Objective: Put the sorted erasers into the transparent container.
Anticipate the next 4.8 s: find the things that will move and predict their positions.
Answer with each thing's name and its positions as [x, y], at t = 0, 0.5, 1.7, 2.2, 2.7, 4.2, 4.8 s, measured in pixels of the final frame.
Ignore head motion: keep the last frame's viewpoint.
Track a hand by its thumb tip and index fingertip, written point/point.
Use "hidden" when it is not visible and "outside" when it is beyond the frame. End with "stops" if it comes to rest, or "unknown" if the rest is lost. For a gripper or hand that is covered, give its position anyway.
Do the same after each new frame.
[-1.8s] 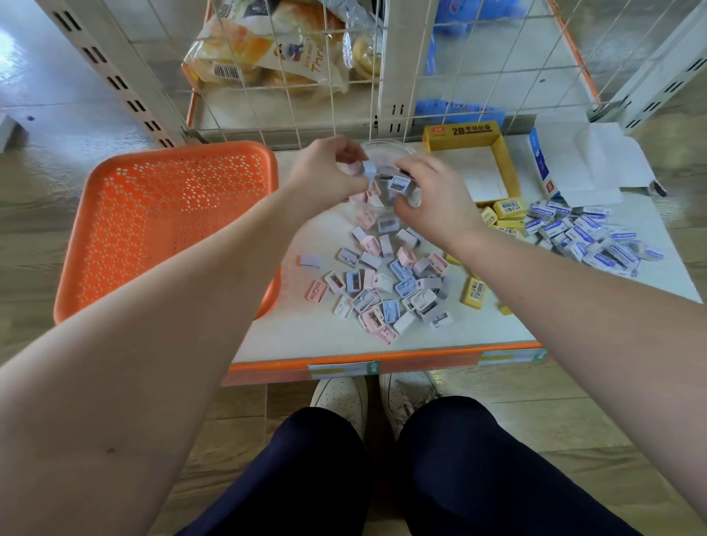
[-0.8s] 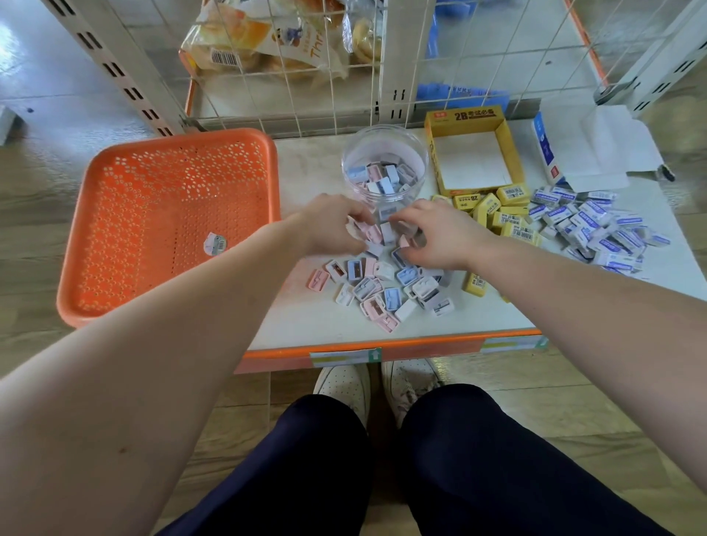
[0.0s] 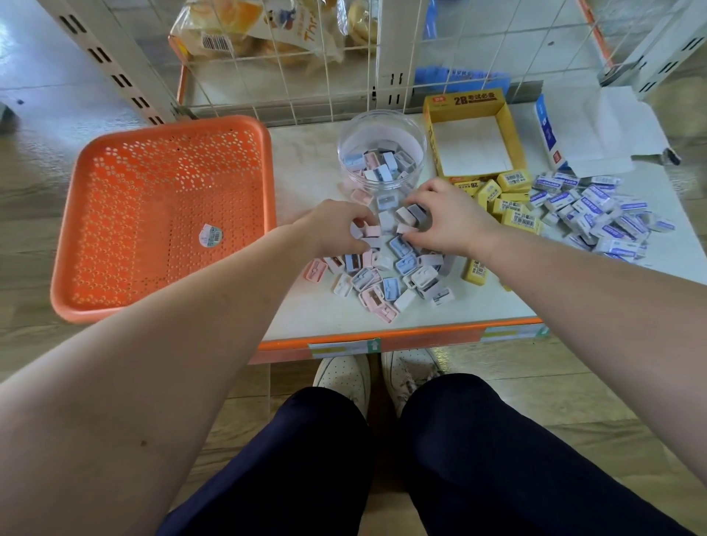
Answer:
handful of pastel erasers: [387, 225] [386, 230] [377, 229] [379, 185] [386, 131] hidden hidden
left hand: [369, 243]/[375, 220] [374, 240]/[374, 227] [358, 238]/[369, 215] [354, 191]/[368, 174] [368, 150]/[376, 116] [349, 244]/[366, 225] [350, 241]/[358, 218]
right hand: [400, 233]/[400, 197] [393, 251]/[388, 205] [389, 251]/[387, 221] [389, 213]/[386, 182] [387, 137]/[404, 108] [382, 280]/[359, 243] [385, 252]/[375, 222]

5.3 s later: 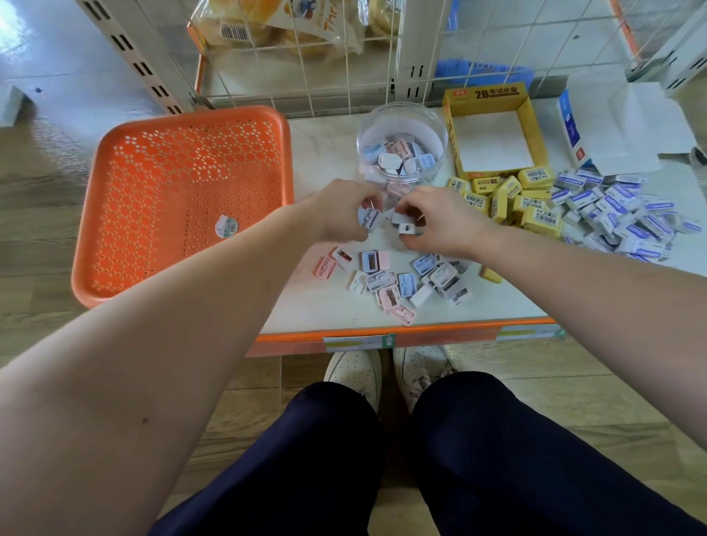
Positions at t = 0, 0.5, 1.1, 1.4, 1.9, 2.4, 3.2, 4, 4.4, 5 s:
handful of pastel erasers: [387, 219] [403, 146] [402, 156] hidden hidden hidden hidden hidden hidden hidden
handful of pastel erasers: hidden hidden hidden [410, 279] [415, 273] [404, 244] [407, 259] [397, 233] [392, 228] [401, 219]
left hand: [363, 230]/[378, 204] [381, 157]/[391, 127] [377, 158]/[385, 141] [386, 228]/[389, 216] [373, 304]/[392, 247] [380, 244]/[377, 213] [390, 300]/[396, 224] [389, 258]/[384, 205] [388, 245]/[381, 206] [388, 226]/[392, 204]
right hand: [402, 237]/[397, 215] [425, 166]/[421, 146] [427, 164]/[420, 153] [414, 227]/[412, 217] [453, 287]/[422, 232] [414, 232]/[410, 203] [438, 279]/[414, 233] [400, 259]/[396, 193] [396, 252]/[388, 211] [408, 233]/[399, 194]

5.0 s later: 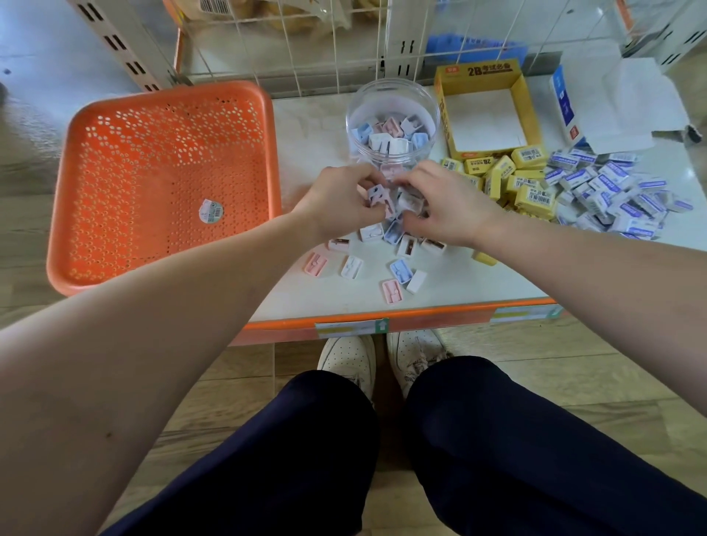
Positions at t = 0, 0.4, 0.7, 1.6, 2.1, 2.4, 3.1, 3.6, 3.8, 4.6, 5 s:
handful of pastel erasers: [393, 201] [397, 114] [401, 116] hidden hidden hidden hidden hidden hidden hidden hidden
handful of pink erasers: hidden hidden hidden [362, 204] [365, 211] [366, 216] [368, 210] [368, 210] [368, 206] [370, 209] [372, 192]
handful of pastel erasers: hidden hidden hidden [418, 200] [418, 221] [417, 221] [417, 219] [423, 222] [427, 221] [428, 212] [425, 204]
left hand: [380, 209]/[384, 186] [376, 117]/[374, 85] [369, 134]/[381, 92] [326, 190]/[323, 184] [372, 228]/[365, 201] [375, 241]/[369, 202] [365, 233]/[372, 202] [369, 234]/[376, 202] [366, 227]/[374, 200] [366, 223]/[374, 197] [364, 200]/[380, 184]
right hand: [401, 216]/[391, 176] [414, 125]/[416, 92] [421, 123]/[419, 92] [430, 172]/[431, 175] [407, 235]/[398, 196] [403, 236]/[396, 205] [404, 233]/[397, 194] [415, 232]/[401, 208] [426, 232]/[403, 208] [426, 223]/[412, 194] [426, 210]/[409, 190]

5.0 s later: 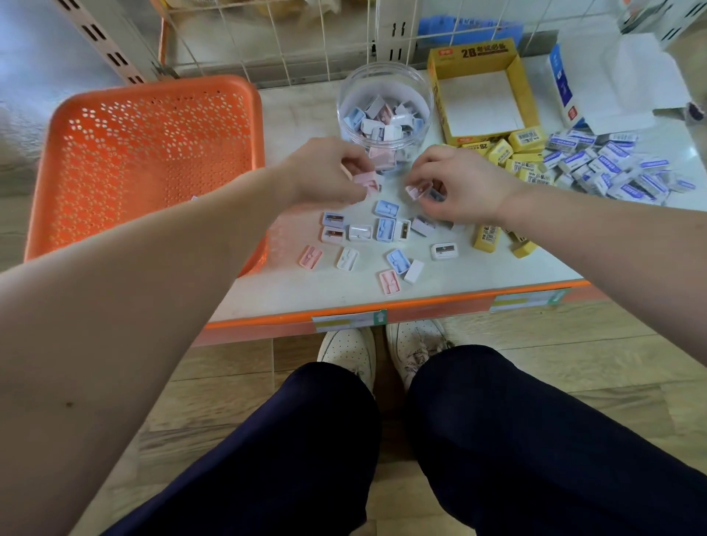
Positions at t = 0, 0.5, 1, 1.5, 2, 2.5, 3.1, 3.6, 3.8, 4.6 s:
handful of pink erasers: [366, 180] [371, 91] hidden hidden hidden hidden hidden hidden hidden hidden
handful of pastel erasers: [421, 191] [423, 67] hidden hidden hidden hidden hidden hidden hidden hidden
few blue and white erasers: hidden hidden [372, 180] [370, 185] [368, 204] [382, 212] [373, 176] [368, 99] [379, 86] hidden
few pale lilac erasers: hidden [428, 172] [428, 172] [428, 178] [418, 210] [425, 205] [420, 181] [434, 91] [418, 70] hidden
left hand: [357, 189]/[374, 171] [374, 102]/[374, 76] [317, 110]/[319, 93] [362, 188]/[371, 165] [381, 217]/[374, 200] [384, 218]/[389, 201] [369, 186]/[381, 167] [366, 107]/[373, 83] [376, 93]/[378, 62] [336, 266]/[354, 204]
right hand: [421, 197]/[404, 177] [428, 59]/[419, 50] [434, 65]/[421, 68] [427, 184]/[417, 162] [397, 229]/[399, 199] [415, 220]/[402, 187] [411, 204]/[394, 175] [424, 111]/[421, 69] [407, 88]/[412, 44] [415, 277]/[384, 220]

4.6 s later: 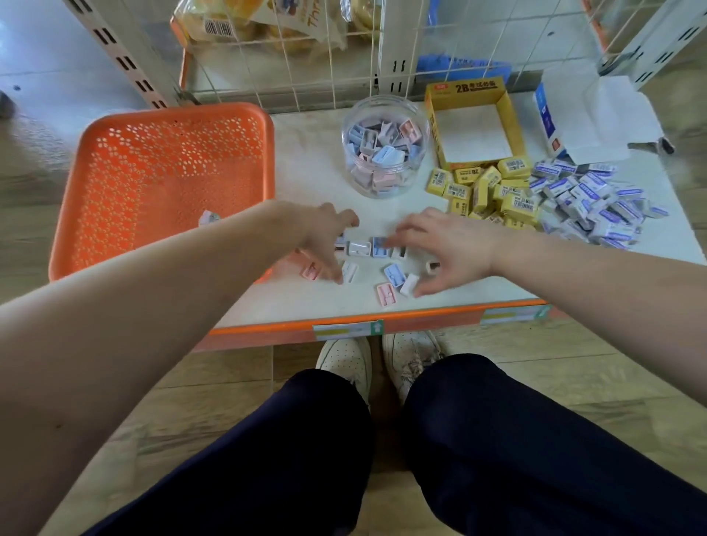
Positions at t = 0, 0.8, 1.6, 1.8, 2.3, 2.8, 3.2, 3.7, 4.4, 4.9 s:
handful of pink and white erasers: [335, 250] [370, 217] [373, 223] [373, 224] [360, 228] [357, 224] [368, 206] [365, 153] [355, 140] hidden
handful of pastel erasers: [414, 254] [401, 218] [399, 231] [398, 233] [401, 234] [411, 241] [412, 218] [420, 108] [406, 143] hidden
left hand: [336, 278]/[354, 222] [370, 239]/[372, 195] [387, 243]/[370, 213] [382, 242]/[370, 215] [363, 243]/[366, 212] [360, 239]/[369, 221] [372, 223]/[385, 204] [371, 174]/[381, 150] [359, 151]/[358, 137] [382, 218]/[365, 196]
right hand: [410, 290]/[382, 237] [400, 231]/[393, 198] [388, 263]/[388, 220] [392, 256]/[385, 216] [392, 254]/[386, 220] [406, 256]/[397, 232] [412, 232]/[404, 210] [413, 119]/[420, 92] [394, 143]/[394, 132] [401, 229]/[395, 193]

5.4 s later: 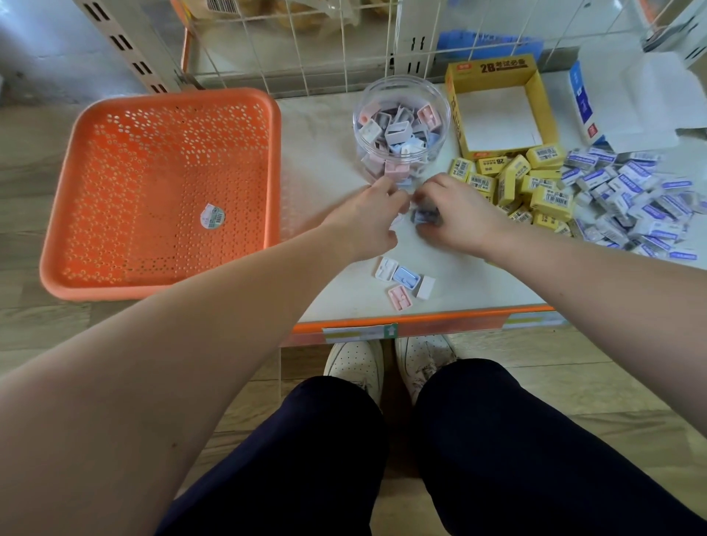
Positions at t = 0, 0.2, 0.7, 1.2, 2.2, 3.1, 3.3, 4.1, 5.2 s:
pair of blue and white erasers: [394, 216] [390, 214] [388, 217] [387, 214] [379, 126] hidden hidden hidden hidden
pair of blue and white erasers: [423, 212] [419, 209] [421, 215] [424, 206] [442, 102] hidden hidden hidden hidden
pair of pink and white erasers: [392, 284] [392, 284] [392, 284] [392, 284] [392, 284] [392, 284] [391, 286] [383, 261] [380, 101]
pair of blue and white erasers: [414, 282] [414, 282] [414, 282] [414, 282] [414, 282] [414, 282] [416, 282] [415, 256] [431, 88]
left hand: [390, 232]/[398, 207] [387, 230]/[397, 197] [392, 232]/[390, 192] [391, 229]/[395, 189] [382, 144]/[391, 99] [383, 223]/[385, 205] [395, 304]/[396, 257] [394, 277]/[388, 228] [405, 125]/[385, 69]
right hand: [420, 224]/[414, 196] [419, 225]/[412, 182] [411, 233]/[417, 194] [414, 222]/[412, 177] [439, 108]/[437, 80] [409, 233]/[412, 211] [416, 296]/[412, 250] [403, 268]/[407, 224] [433, 82]/[433, 61]

